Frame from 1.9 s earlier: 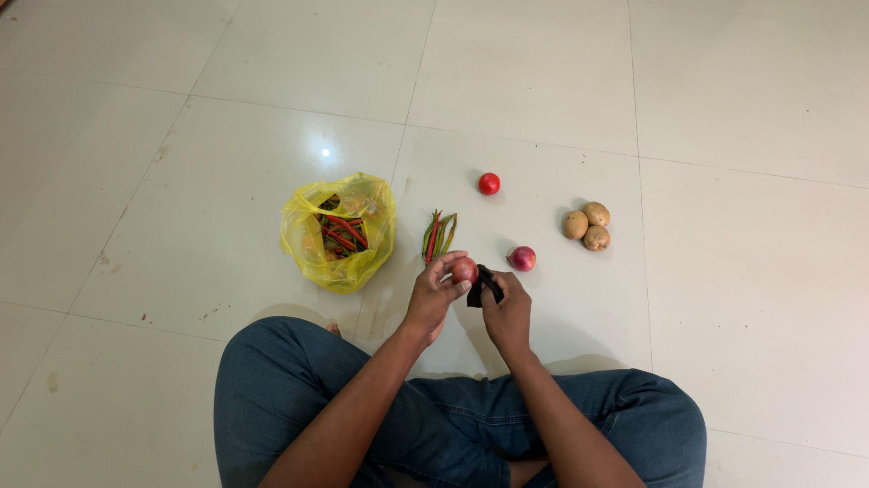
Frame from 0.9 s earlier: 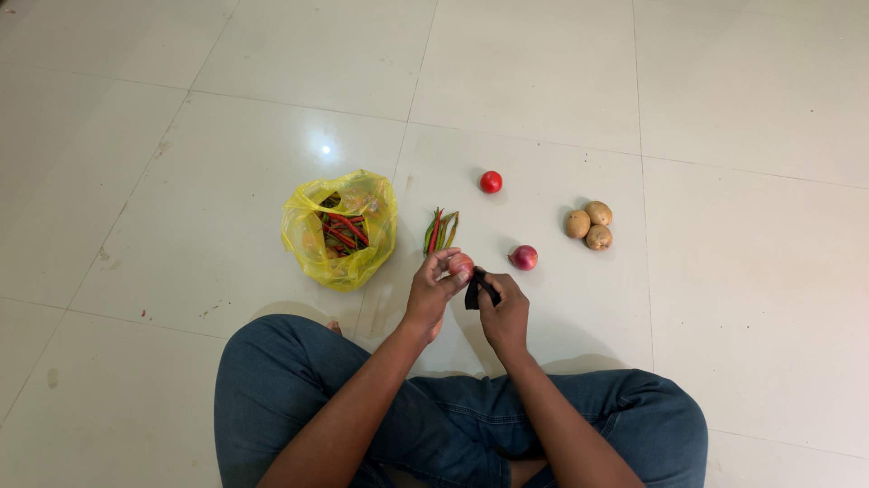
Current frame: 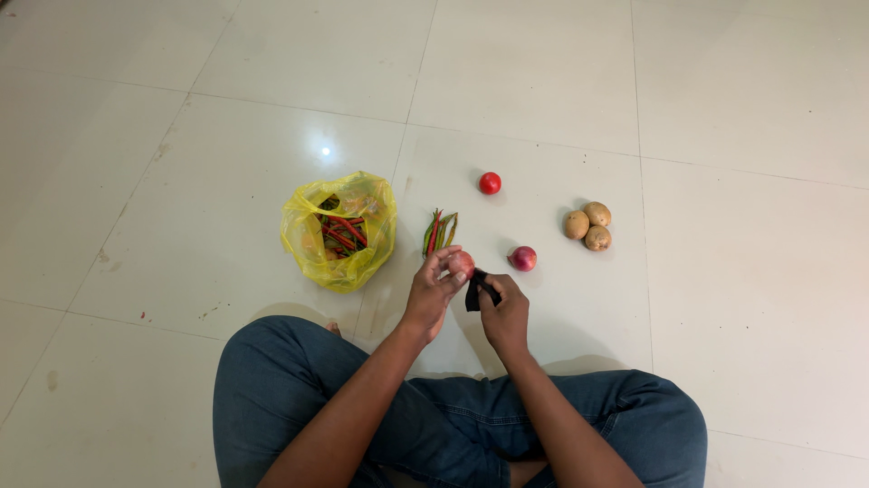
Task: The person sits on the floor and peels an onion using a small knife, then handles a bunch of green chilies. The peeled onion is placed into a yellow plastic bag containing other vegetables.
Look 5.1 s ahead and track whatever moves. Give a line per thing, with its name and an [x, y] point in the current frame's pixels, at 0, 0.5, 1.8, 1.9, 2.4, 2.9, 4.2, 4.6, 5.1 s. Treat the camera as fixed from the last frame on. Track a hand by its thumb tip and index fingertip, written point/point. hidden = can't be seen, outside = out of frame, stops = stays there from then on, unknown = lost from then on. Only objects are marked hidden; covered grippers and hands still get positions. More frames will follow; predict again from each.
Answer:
red onion: [460, 264] [466, 267] [476, 278] [480, 279] [476, 277] [474, 271] [469, 270] [469, 267] [476, 270]
small black cloth: [479, 289] [477, 274] [489, 278] [494, 277] [495, 280] [489, 277] [475, 276] [488, 268] [494, 267]
left hand: [465, 275]/[459, 248] [466, 270]/[466, 253] [477, 288]/[480, 266] [478, 292]/[479, 265] [476, 289]/[472, 262] [475, 280]/[470, 259] [466, 275]/[467, 254] [476, 278]/[474, 252] [479, 284]/[475, 255]
right hand: [483, 290]/[483, 280] [487, 288]/[479, 264] [498, 282]/[488, 265] [500, 281]/[491, 264] [499, 281]/[494, 262] [494, 287]/[489, 269] [489, 283]/[479, 266] [496, 273]/[484, 254] [501, 268]/[491, 253]

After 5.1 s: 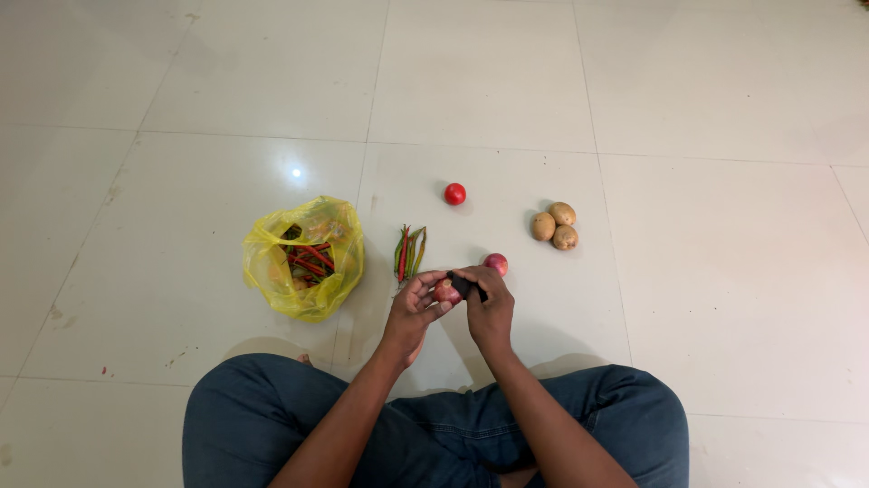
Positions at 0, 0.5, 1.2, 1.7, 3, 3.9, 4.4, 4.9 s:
red onion: [447, 290] [419, 291] [414, 297] [418, 295] [418, 297] [441, 289] [444, 290] [434, 286]
small black cloth: [464, 285] [464, 284] [442, 292] [446, 302] [447, 305] [478, 275] [459, 286] [448, 286]
left hand: [450, 304]/[445, 274] [429, 286]/[429, 275] [439, 290]/[436, 285] [441, 286]/[438, 282] [447, 291]/[444, 288] [449, 303]/[437, 271] stops
right hand: [472, 285]/[460, 271] [476, 279]/[463, 270] [449, 291]/[448, 274] [454, 296]/[457, 287] [456, 299]/[455, 288] [476, 273]/[477, 258] [464, 284]/[453, 273] [457, 294]/[445, 282]

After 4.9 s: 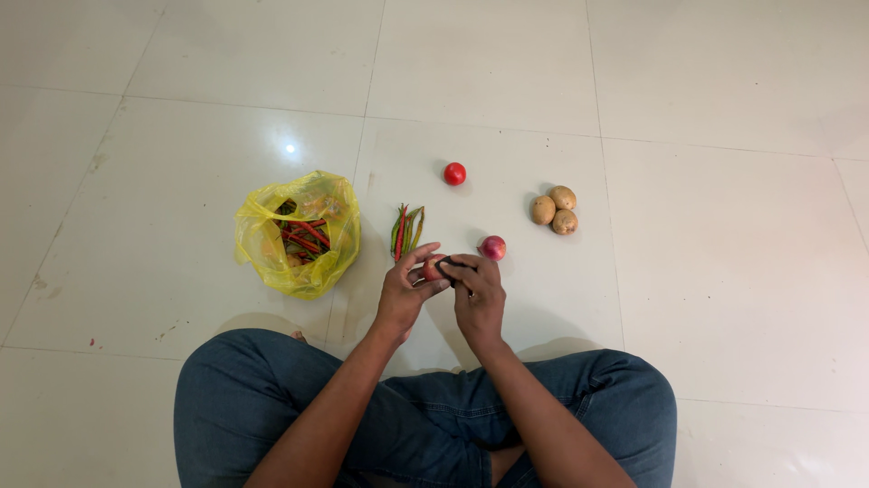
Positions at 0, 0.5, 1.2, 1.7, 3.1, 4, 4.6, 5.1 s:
small black cloth: [449, 268] [454, 270] [436, 289] [452, 270] [449, 274] [462, 274] [453, 272] [445, 277]
left hand: [447, 286]/[438, 248] [448, 296]/[446, 251] [423, 261]/[428, 242] [441, 278]/[436, 250] [444, 286]/[436, 255] [446, 291]/[439, 256] [443, 283]/[441, 253] [443, 283]/[436, 250]
right hand: [459, 276]/[446, 264] [464, 274]/[447, 262] [450, 291]/[432, 279] [457, 281]/[447, 265] [458, 283]/[446, 272] [469, 272]/[454, 261] [464, 278]/[450, 264] [457, 283]/[442, 270]

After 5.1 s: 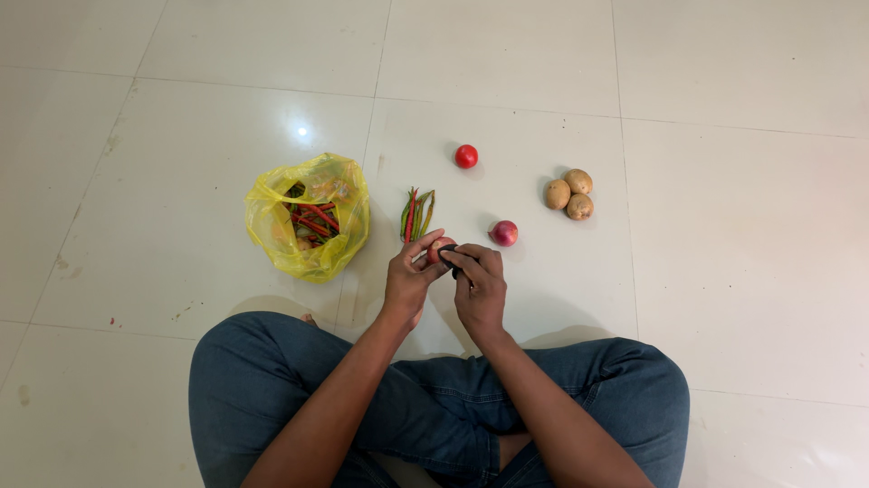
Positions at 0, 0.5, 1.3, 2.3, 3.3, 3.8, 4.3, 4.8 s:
small black cloth: [452, 259] [471, 249] [455, 259] [453, 250] [464, 257] [458, 250] [460, 260] [451, 253]
left hand: [450, 265]/[442, 232] [454, 271]/[451, 240] [451, 262]/[440, 231] [432, 243]/[437, 224] [439, 254]/[439, 224] [449, 270]/[442, 236] [445, 259]/[434, 226] [442, 253]/[445, 237]
right hand: [464, 265]/[449, 251] [478, 252]/[465, 237] [466, 264]/[454, 250] [462, 260]/[453, 243] [466, 257]/[463, 236] [466, 259]/[457, 234] [465, 264]/[460, 242] [465, 260]/[452, 246]

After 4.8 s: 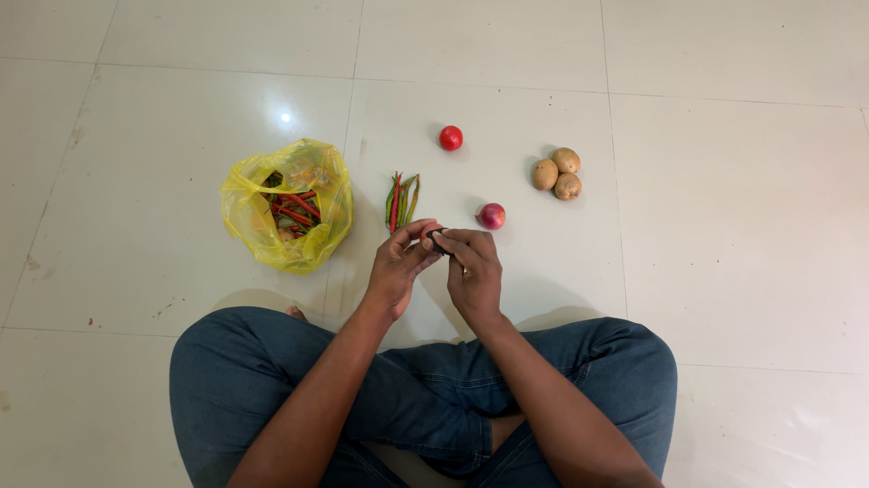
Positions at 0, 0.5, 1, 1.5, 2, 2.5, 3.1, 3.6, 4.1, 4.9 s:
small black cloth: [439, 241] [447, 239] [445, 246] [450, 236] [451, 245] [437, 243] [434, 243] [444, 244] [456, 242] [456, 242]
left hand: [429, 242]/[432, 225] [439, 258]/[435, 220] [440, 257]/[426, 223] [442, 263]/[432, 227] [437, 257]/[435, 219] [437, 257]/[430, 221] [430, 252]/[422, 219] [440, 256]/[432, 225] [444, 264]/[437, 229] [435, 249]/[434, 220]
right hand: [453, 249]/[439, 235] [457, 247]/[445, 228] [454, 250]/[440, 234] [463, 241]/[446, 223] [463, 243]/[446, 227] [448, 253]/[430, 237] [445, 253]/[428, 237] [454, 246]/[437, 231] [462, 244]/[446, 227] [461, 245]/[451, 218]

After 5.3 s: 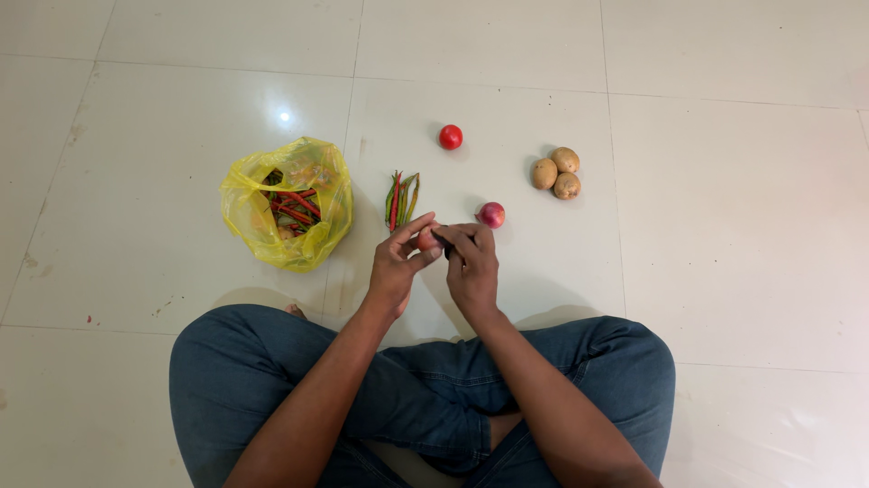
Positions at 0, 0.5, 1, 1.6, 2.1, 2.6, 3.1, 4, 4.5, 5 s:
small black cloth: [445, 244] [439, 235] [464, 238] [461, 235] [441, 237] stops
left hand: [439, 254]/[432, 215] [435, 248]/[428, 216] [449, 248]/[442, 210] [443, 257]/[437, 220] [439, 257]/[436, 220] [436, 253]/[434, 215] [437, 252]/[431, 213] [437, 247]/[429, 213] [437, 246]/[430, 210] [431, 238]/[420, 207]

